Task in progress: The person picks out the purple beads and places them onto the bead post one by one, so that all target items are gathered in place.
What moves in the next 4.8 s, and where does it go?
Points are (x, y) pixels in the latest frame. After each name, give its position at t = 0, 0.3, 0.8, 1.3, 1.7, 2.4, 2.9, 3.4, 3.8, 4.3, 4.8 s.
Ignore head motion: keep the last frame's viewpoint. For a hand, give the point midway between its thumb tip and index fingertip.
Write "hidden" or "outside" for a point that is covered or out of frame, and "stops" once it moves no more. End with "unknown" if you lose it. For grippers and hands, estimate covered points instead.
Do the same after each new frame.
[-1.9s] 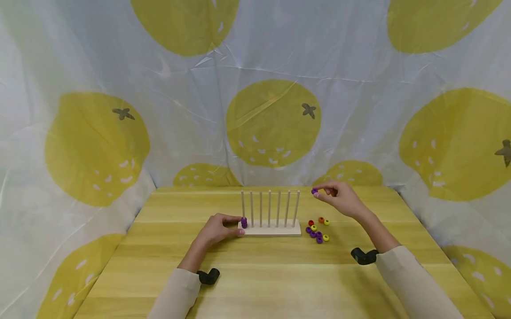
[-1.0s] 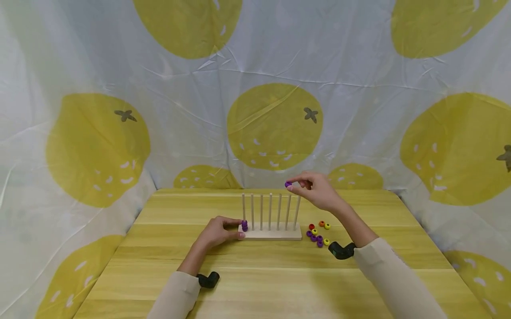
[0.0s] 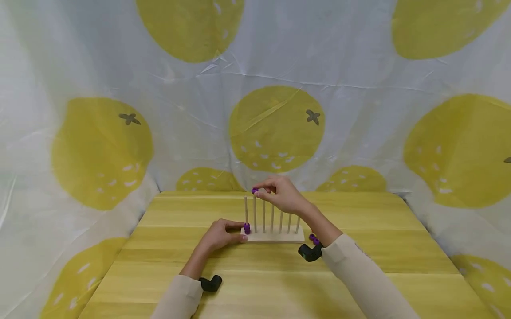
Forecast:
purple bead: (255, 190) (250, 191) (246, 194) (247, 223) stops
right hand: (247, 192) (243, 194) (239, 197) (240, 198) (241, 197) (263, 189) (292, 189) (314, 202) (322, 218) (323, 233) (321, 239)

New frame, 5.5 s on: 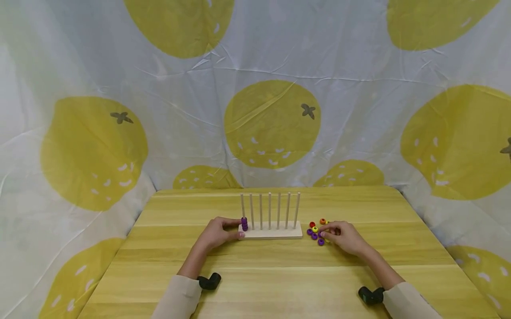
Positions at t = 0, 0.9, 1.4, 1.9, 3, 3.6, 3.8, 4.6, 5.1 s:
purple bead: (321, 236) (321, 233) (323, 217) (318, 197) (276, 181) (252, 186) (247, 187) (242, 193) (244, 217)
right hand: (315, 235) (316, 234) (318, 220) (313, 200) (270, 184) (246, 189) (240, 192) stops

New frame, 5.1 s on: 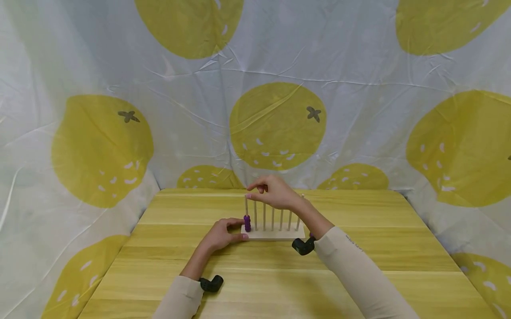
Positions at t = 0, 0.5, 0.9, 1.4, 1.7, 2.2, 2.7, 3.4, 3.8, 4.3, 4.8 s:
purple bead: (323, 246) (323, 246) (323, 246) (323, 246) (323, 246) (323, 246) (323, 246) (324, 246) (323, 245) (324, 232) (324, 211)
right hand: (241, 194) (257, 192) (272, 191) (297, 194) (311, 203) (321, 228) (323, 242) (318, 248) (318, 247) (320, 236) (319, 215)

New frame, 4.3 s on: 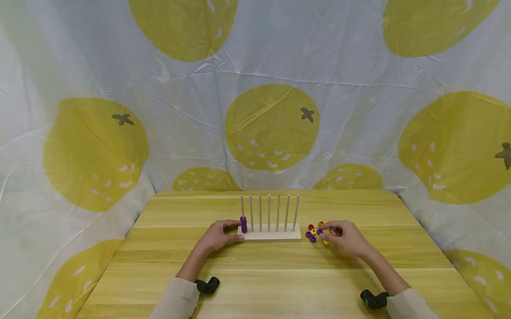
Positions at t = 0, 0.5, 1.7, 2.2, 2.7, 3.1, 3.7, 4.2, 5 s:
purple bead: (319, 231) (318, 210) (293, 187) (279, 183) (260, 183) (248, 187) (241, 193) (242, 199) (243, 215)
right hand: (315, 235) (314, 214) (287, 191) (273, 186) (255, 187) (241, 190) (235, 196) (235, 197) (244, 193)

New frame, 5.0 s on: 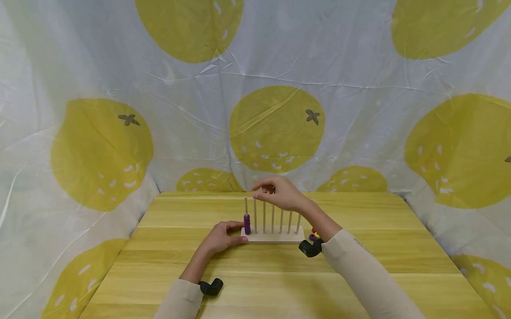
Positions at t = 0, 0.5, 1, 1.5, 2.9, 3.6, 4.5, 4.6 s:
right hand: (248, 195) (267, 192) (291, 195) (306, 204) (317, 234) (315, 243) stops

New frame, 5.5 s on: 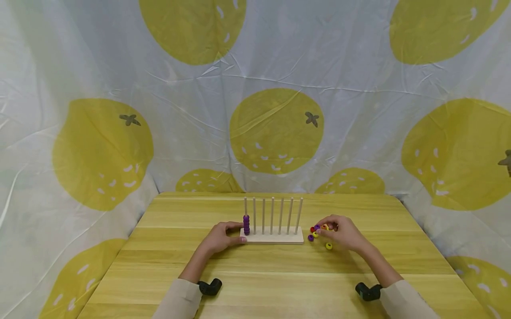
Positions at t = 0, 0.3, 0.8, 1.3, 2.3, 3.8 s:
purple bead: (317, 228) (318, 220) (316, 208) (310, 198) (278, 185) (246, 193)
right hand: (313, 231) (313, 223) (311, 212) (305, 201) (272, 188) (240, 198)

